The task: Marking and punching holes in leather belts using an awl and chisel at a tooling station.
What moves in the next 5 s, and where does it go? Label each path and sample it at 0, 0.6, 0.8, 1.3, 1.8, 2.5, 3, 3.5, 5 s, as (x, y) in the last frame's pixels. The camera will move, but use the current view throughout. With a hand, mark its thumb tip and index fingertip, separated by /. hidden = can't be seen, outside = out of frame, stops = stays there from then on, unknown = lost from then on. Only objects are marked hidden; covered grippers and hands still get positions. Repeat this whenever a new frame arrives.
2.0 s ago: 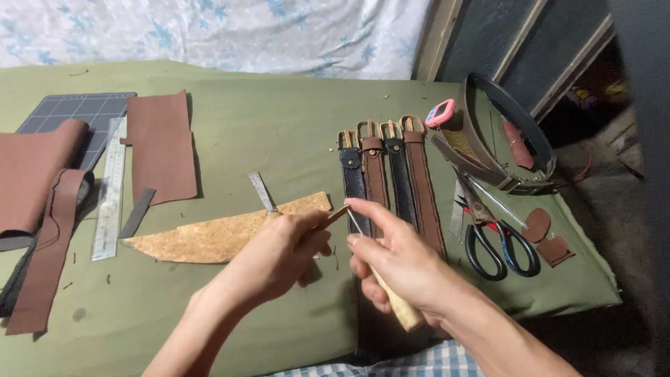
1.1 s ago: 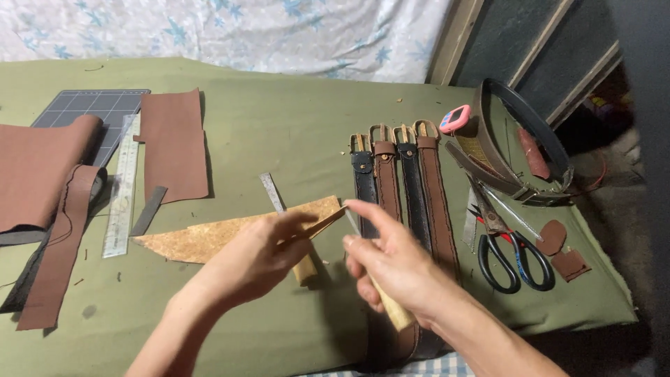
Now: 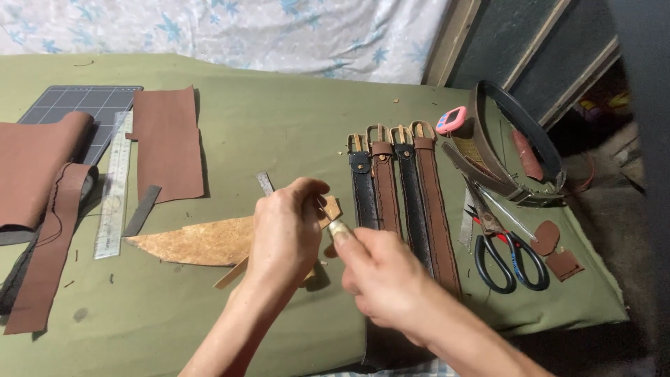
awl with pale wooden handle: (341, 232) (356, 231) (356, 224) (355, 228) (360, 240) (359, 232) (359, 232) (369, 254) (359, 247)
thin tan leather strip: (242, 267) (244, 262) (245, 261) (247, 257) (250, 253) (251, 264) (254, 261) (254, 257) (252, 263)
left hand: (307, 195)/(327, 189) (318, 198)/(341, 193) (316, 195)/(341, 192) (319, 198)/(334, 190) (325, 207)/(343, 198) (322, 205)/(341, 197) (326, 203)/(342, 196) (325, 211)/(345, 204) (321, 211)/(338, 203)
right hand: (339, 236)/(342, 261) (347, 222)/(340, 245) (362, 217)/(345, 227) (351, 239)/(348, 247) (354, 253)/(358, 242) (353, 236)/(362, 253) (351, 237)/(366, 259) (344, 236)/(347, 255) (350, 251)/(364, 268)

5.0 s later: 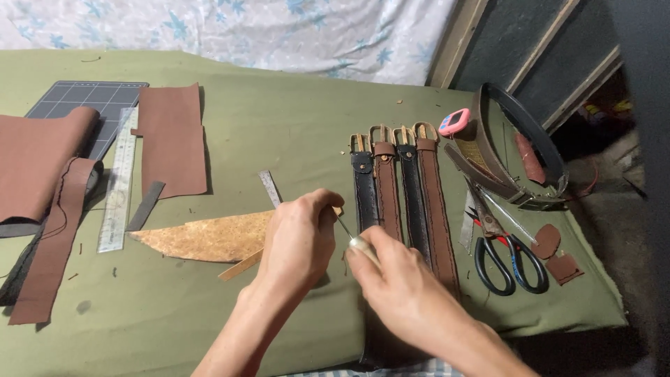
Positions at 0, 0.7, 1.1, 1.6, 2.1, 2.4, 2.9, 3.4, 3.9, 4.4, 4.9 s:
awl with pale wooden handle: (360, 247) (362, 242) (367, 246) (389, 238) (386, 244) (360, 224) (375, 191) (372, 177) (378, 169) (375, 167) (362, 212)
thin tan leather strip: (253, 261) (248, 252) (245, 247) (270, 232) (297, 215) (296, 202) (286, 174) (264, 170) (274, 173) (274, 177) (209, 231)
left hand: (323, 210)/(340, 203) (321, 202)/(334, 192) (319, 197)/(333, 191) (286, 186)/(305, 175) (298, 159)/(299, 141) (273, 150)/(260, 134) (249, 140)/(225, 141) (287, 171)/(285, 161) (282, 176)/(280, 180) (290, 179)/(287, 167) (246, 216)/(239, 210)
right hand: (352, 250)/(365, 268) (354, 244)/(360, 264) (361, 227)/(346, 250) (383, 221)/(362, 243) (381, 223)/(363, 241) (331, 235)/(330, 232) (341, 205)/(350, 206) (340, 186)/(349, 192) (350, 179)/(358, 185) (349, 179)/(355, 182) (344, 228)/(345, 218)

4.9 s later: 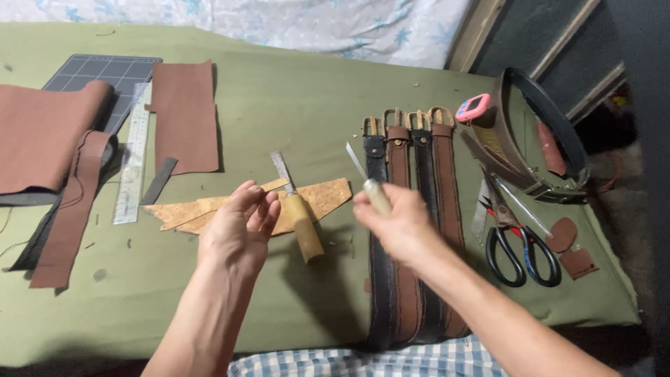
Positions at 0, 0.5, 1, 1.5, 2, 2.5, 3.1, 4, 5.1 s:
awl with pale wooden handle: (376, 195) (304, 214) (304, 206) (395, 187) (405, 209) (400, 215) (395, 224) (377, 206) (349, 183)
chisel with yellow wooden handle: (297, 208) (272, 210) (276, 203) (380, 172) (399, 194) (388, 202) (381, 210) (218, 182) (191, 202)
thin tan leather strip: (222, 207) (182, 232) (182, 236) (276, 202) (290, 206) (305, 200) (299, 199) (290, 203) (287, 205)
left hand: (259, 193)/(252, 188) (219, 218)/(217, 213) (220, 222)/(217, 218) (304, 196)/(302, 192) (309, 201)/(311, 202) (308, 202)/(303, 188) (297, 204)/(292, 202) (227, 193)/(209, 180) (294, 214)/(290, 215)
right hand: (356, 210)/(358, 200) (280, 231)/(309, 215) (285, 230)/(307, 211) (367, 200)/(386, 191) (378, 213)/(394, 211) (373, 222)/(389, 223) (373, 228)/(385, 229) (374, 219)/(380, 201) (354, 187)/(348, 178)

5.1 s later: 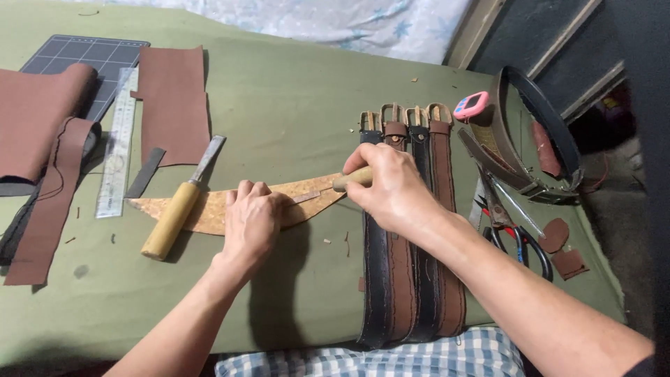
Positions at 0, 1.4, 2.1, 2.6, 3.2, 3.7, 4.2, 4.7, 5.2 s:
awl with pale wooden handle: (351, 181) (330, 183) (322, 186) (322, 187) hidden hidden hidden hidden (309, 168)
chisel with yellow wooden handle: (184, 198) (184, 198) (184, 198) (184, 198) (189, 179) (185, 183) (300, 130) (321, 124) (321, 124)
thin tan leather strip: (285, 202) (268, 208) (267, 209) (268, 207) (240, 213) stops
left hand: (291, 211)/(286, 212) (302, 225)/(312, 207) (299, 228)/(311, 207) (302, 227)/(311, 208) (217, 210)/(199, 182) (194, 211)/(174, 199) (300, 148)/(287, 135) (317, 201)/(306, 168) (313, 188)/(310, 189)
right hand: (356, 186)/(349, 176) (340, 188)/(331, 182) (336, 190)/(325, 182) (338, 192)/(326, 184) (334, 192)/(323, 184) (333, 189)/(322, 193) (330, 192)/(320, 204) (316, 193)/(306, 169) (294, 129)/(307, 145)

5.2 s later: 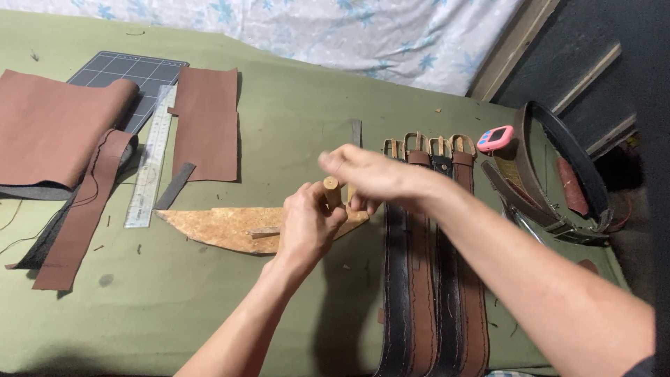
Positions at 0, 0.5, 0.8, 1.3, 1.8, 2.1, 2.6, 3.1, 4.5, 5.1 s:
awl with pale wooden handle: (332, 193) (327, 197) (330, 199) (327, 198) (313, 195) (325, 194) (339, 186) stops
chisel with yellow wooden handle: (356, 147) (352, 162) (360, 163) (401, 120) (385, 199) (383, 170) (353, 146) (348, 145) (353, 147) (353, 147)
thin tan leather strip: (269, 231) (269, 231) (269, 231) (269, 231) (269, 231) (269, 231) (269, 231) (291, 234) (286, 233) (263, 236)
left hand: (335, 212)/(332, 213) (335, 211)/(330, 214) (338, 213)/(333, 214) (336, 213)/(333, 213) (327, 210)/(325, 204) (333, 212)/(334, 210) (346, 209)/(336, 208) (320, 235)/(325, 230) (316, 236)/(324, 232) (344, 215)/(336, 171)
right hand: (325, 156)/(333, 170) (341, 199)/(341, 181) (348, 195)/(357, 172) (383, 168)/(390, 147) (378, 237)/(384, 226) (366, 214)/(378, 199) (346, 191)/(360, 169) (332, 197)/(346, 166) (339, 196)/(348, 168) (341, 195)/(358, 156)

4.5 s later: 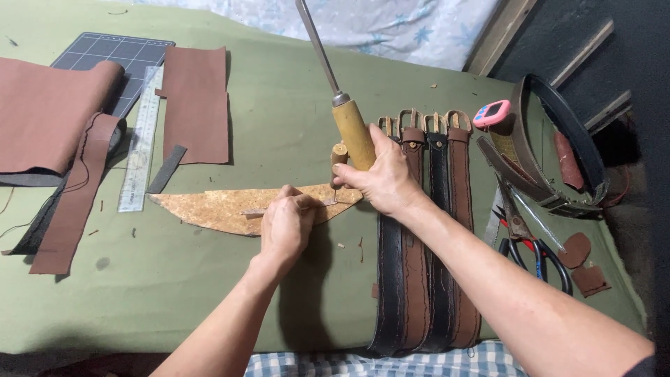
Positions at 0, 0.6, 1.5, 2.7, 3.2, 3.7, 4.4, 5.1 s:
thin tan leather strip: (285, 209) (262, 213) (284, 210) stops
left hand: (314, 213)/(322, 209) (342, 190)/(332, 146) (321, 229)/(334, 207) (314, 228)/(333, 208) (316, 227)/(335, 208) (315, 226)/(334, 209) stops
right hand: (336, 170)/(345, 142) (338, 170)/(354, 130) (339, 167)/(351, 137) (338, 166)/(349, 135) (336, 165)/(348, 135) (334, 168)/(347, 138) (336, 169)/(347, 135) (338, 170)/(345, 141)

